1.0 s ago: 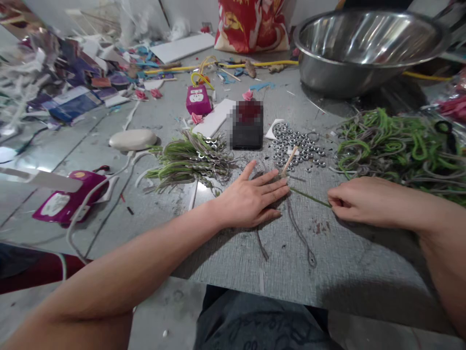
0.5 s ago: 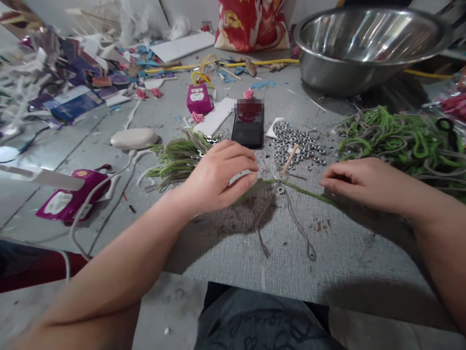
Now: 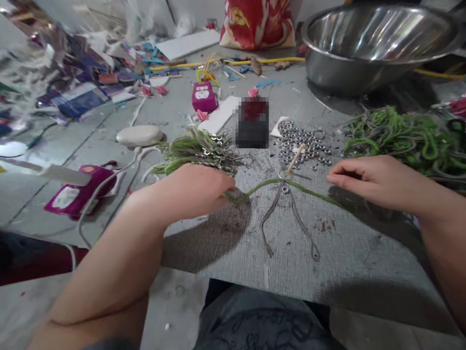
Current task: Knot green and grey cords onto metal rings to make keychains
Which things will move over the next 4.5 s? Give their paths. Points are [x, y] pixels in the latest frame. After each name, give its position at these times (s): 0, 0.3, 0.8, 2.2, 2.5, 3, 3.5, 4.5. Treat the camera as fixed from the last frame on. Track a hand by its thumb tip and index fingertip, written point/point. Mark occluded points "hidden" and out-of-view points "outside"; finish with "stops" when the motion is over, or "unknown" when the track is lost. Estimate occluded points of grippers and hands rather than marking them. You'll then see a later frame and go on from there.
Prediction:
left hand: [221, 194]/[222, 194] [229, 195]/[222, 203] [285, 177]/[276, 183] [292, 191]/[291, 196] [293, 189]/[291, 194] [292, 192]/[288, 193] [287, 190]/[289, 195] [291, 192]/[292, 193]
right hand: [327, 179]/[330, 186] [329, 180]/[332, 185] [303, 182]/[287, 183] [297, 189]/[306, 201] [303, 178]/[301, 196] [298, 196]/[303, 196] stops

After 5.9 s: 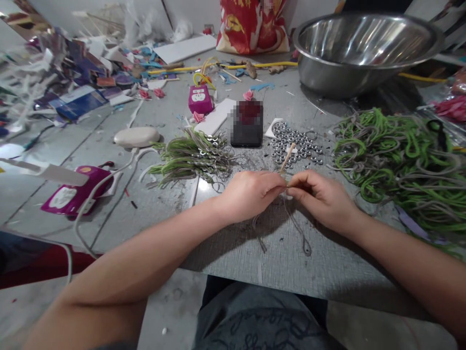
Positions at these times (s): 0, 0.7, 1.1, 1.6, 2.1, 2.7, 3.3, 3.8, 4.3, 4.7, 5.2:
green cord: [287, 185] [282, 181] [282, 180] [283, 180] [283, 181] [287, 184] [287, 185] [292, 187] [296, 190] [297, 188] [296, 182]
left hand: [280, 185]/[279, 191] [270, 188]/[271, 192] [274, 191]/[274, 195] [277, 190]/[278, 193] [278, 186]/[280, 190] [282, 195]/[283, 188] [280, 196]/[280, 194] [278, 196]/[282, 193] [277, 196]/[282, 188] [281, 187]/[282, 180] [292, 194]/[288, 188]
right hand: [288, 190]/[289, 189] [284, 190]/[285, 187] [284, 192]/[286, 188] [284, 194]/[283, 192] [290, 189]/[282, 185] [292, 191]/[287, 186] [293, 191]/[293, 188] [319, 204]/[314, 210] [325, 197]/[329, 198] [317, 181]/[321, 184] [305, 176]/[309, 175]

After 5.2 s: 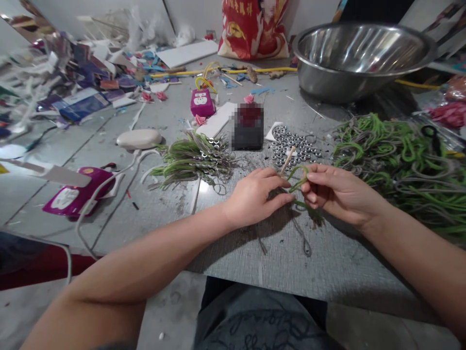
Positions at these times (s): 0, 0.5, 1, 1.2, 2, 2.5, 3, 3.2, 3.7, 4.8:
green cord: [296, 185] [295, 185] [292, 188] [296, 176] [292, 181] stops
left hand: [293, 197]/[288, 190] [293, 199]/[289, 188] [285, 190]/[281, 198] [287, 192]/[279, 201] [290, 188]/[283, 197] [276, 195]/[277, 197] [271, 194]/[273, 197] [272, 194]/[274, 197] [272, 196]/[274, 197] [283, 192]/[277, 197]
right hand: [305, 179]/[309, 178] [303, 179]/[308, 180] [302, 193]/[288, 178] [294, 195]/[281, 185] [294, 192]/[288, 197] [290, 200]/[289, 207] [290, 198]/[289, 202] [290, 197]/[288, 201] [291, 197]/[290, 202] [291, 196]/[285, 196]

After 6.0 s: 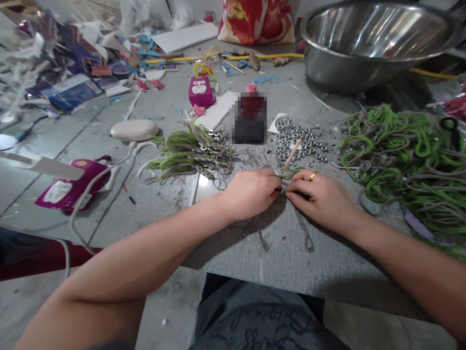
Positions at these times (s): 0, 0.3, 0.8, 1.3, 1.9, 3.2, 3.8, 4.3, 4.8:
green cord: [288, 177] [287, 177] [288, 176] [282, 181] [286, 184] [283, 184] [273, 185] [282, 185] [283, 185]
left hand: [275, 190]/[274, 192] [275, 190]/[273, 192] [274, 192]/[276, 193] [265, 188]/[265, 193] [258, 189]/[258, 194] [252, 190]/[256, 193] [244, 187]/[245, 190] [251, 188]/[252, 185] [266, 196]/[258, 190]
right hand: [289, 192]/[286, 194] [287, 192]/[285, 194] [286, 198]/[282, 189] [287, 194]/[282, 190] [300, 196]/[305, 195] [298, 188]/[296, 181] [284, 196]/[278, 194] [301, 192]/[300, 186] [304, 191]/[309, 197]

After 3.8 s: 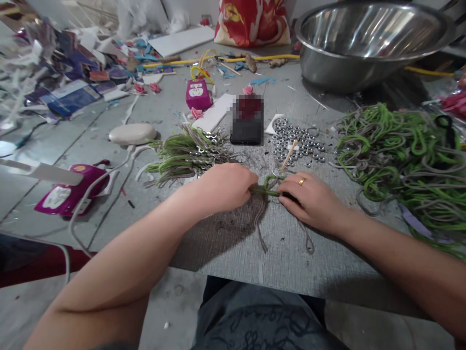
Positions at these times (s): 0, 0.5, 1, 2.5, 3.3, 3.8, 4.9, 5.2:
green cord: [271, 186] [280, 185] [281, 185] [279, 185] [292, 190] [291, 190] [294, 189] [286, 185]
grey cord: [304, 227] [304, 227] [304, 227] [304, 227] [304, 227] [304, 227] [294, 206] [289, 221]
left hand: [243, 189]/[243, 192] [249, 189]/[250, 186] [265, 197]/[257, 191] [255, 184]/[261, 180] [284, 196]/[282, 190] [271, 196]/[278, 186] [281, 199]/[280, 188] [279, 196]/[278, 190]
right hand: [282, 197]/[277, 195] [299, 193]/[298, 186] [302, 191]/[307, 197] [293, 196]/[291, 183] [314, 185]/[320, 191] [308, 188]/[308, 190] [305, 226]/[305, 232] [293, 209]/[294, 216]

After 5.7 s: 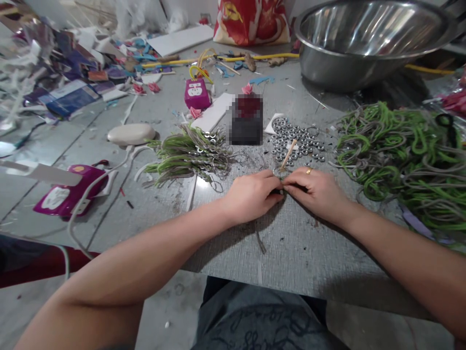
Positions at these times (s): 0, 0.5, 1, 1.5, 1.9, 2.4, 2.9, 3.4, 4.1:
green cord: [282, 186] [282, 187] [283, 186] [290, 186] [290, 185] [290, 183] [291, 180] [278, 183] [289, 180]
grey cord: [283, 194] [283, 192] [285, 192] [292, 207] [295, 221] [297, 221] [296, 226] [298, 218] [295, 200]
left hand: [279, 196]/[277, 192] [279, 193]/[277, 191] [279, 193]/[277, 190] [281, 193]/[277, 188] [293, 197]/[281, 182] [298, 207]/[280, 186] [298, 213]/[280, 185] [266, 190]/[274, 185] [262, 188]/[275, 184]
right hand: [286, 185]/[281, 188] [286, 189]/[288, 194] [286, 186]/[288, 188] [292, 214]/[287, 183] [293, 216]/[286, 180] [295, 173]/[295, 177] [297, 171]/[295, 173] [284, 193]/[282, 188] [300, 221]/[314, 226]

